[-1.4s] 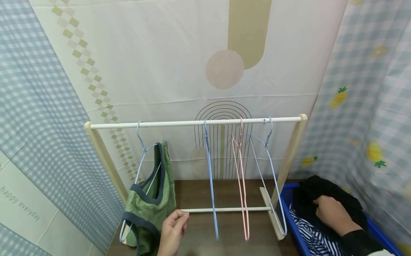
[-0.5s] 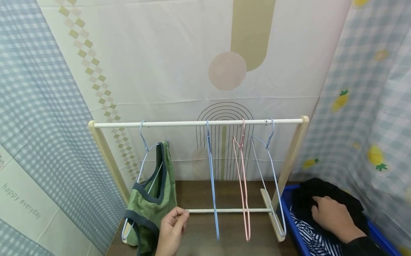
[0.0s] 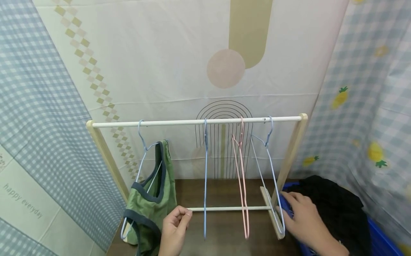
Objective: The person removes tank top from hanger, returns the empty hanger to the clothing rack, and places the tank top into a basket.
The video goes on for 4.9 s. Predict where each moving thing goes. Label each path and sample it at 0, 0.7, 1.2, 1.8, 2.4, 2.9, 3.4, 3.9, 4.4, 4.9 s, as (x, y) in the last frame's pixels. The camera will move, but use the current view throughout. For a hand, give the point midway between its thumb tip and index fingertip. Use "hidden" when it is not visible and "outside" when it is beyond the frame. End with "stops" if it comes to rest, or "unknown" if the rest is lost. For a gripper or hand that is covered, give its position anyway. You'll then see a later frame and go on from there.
green tank top with dark trim: (154, 204) (154, 204) (154, 204) (154, 204) (151, 205) (150, 207) (154, 207) (158, 203) (163, 222) (177, 235)
light blue wire hanger: (143, 170) (143, 170) (143, 170) (143, 170) (143, 166) (141, 168) (145, 169) (152, 159) (159, 176) (179, 192)
left hand: (193, 213) (197, 217) (193, 211) (158, 178) (134, 170) (136, 179) (142, 180) (150, 172) (155, 201) (178, 219)
right hand: (280, 200) (242, 224) (242, 226) (247, 225) (251, 228) (249, 230) (251, 231) (249, 229) (253, 227) (247, 230)

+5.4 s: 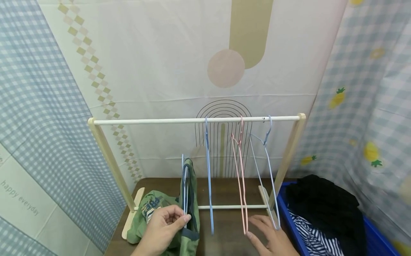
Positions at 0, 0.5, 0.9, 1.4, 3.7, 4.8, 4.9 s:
green tank top with dark trim: (182, 236) (168, 208) (167, 209) (166, 211) (171, 203) (171, 216) (171, 216)
light blue wire hanger: (185, 197) (191, 200) (189, 200) (191, 200) (179, 203) (185, 210) (186, 210)
left hand: (191, 219) (198, 223) (198, 225) (202, 225) (187, 215) (187, 234) (188, 235)
right hand: (247, 226) (244, 226) (237, 228) (216, 241) (216, 254) (213, 237) (213, 238)

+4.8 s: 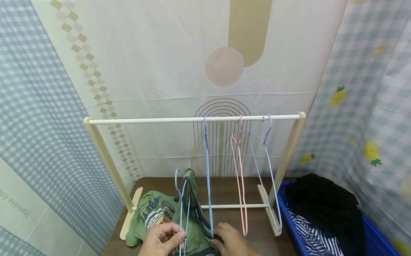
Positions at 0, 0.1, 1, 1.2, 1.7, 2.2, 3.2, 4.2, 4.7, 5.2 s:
green tank top with dark trim: (170, 216) (170, 216) (172, 219) (173, 220) (172, 220) (173, 220) (178, 223) stops
light blue wire hanger: (184, 211) (185, 211) (190, 215) (190, 215) (189, 216) (188, 216) (184, 216) (175, 208) (175, 205) (169, 188)
left hand: (186, 235) (188, 236) (187, 247) (186, 249) (184, 251) (181, 251) (168, 253) (172, 238) (173, 236) (171, 209)
right hand: (212, 237) (213, 238) (201, 191) (199, 186) (201, 186) (205, 182) (215, 187) (209, 226) stops

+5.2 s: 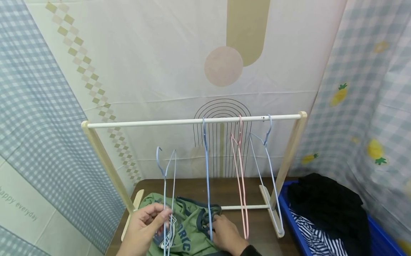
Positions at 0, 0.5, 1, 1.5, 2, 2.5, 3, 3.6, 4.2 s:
green tank top with dark trim: (182, 228) (181, 228) (180, 226) (179, 226) (178, 226) (178, 225) (180, 225) (184, 226) (205, 227)
light blue wire hanger: (169, 191) (159, 171) (158, 166) (159, 167) (159, 168) (159, 167) (163, 167) stops
left hand: (171, 213) (166, 181) (165, 174) (165, 174) (169, 178) (167, 183) (153, 199) (173, 220) (183, 224)
right hand: (209, 229) (209, 232) (207, 232) (211, 236) (210, 231) (210, 233) (212, 233) (222, 233) (253, 219)

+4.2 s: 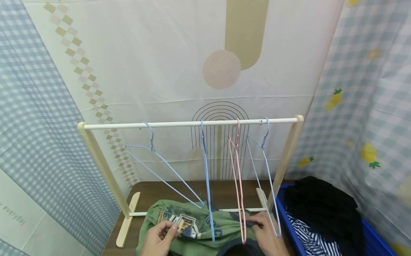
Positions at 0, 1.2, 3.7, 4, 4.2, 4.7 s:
green tank top with dark trim: (202, 230) (317, 202) hidden (339, 187) (328, 202) hidden
left hand: (179, 227) (179, 234) (184, 243) (183, 244) (182, 245) unknown
right hand: (250, 221) (373, 145) unknown

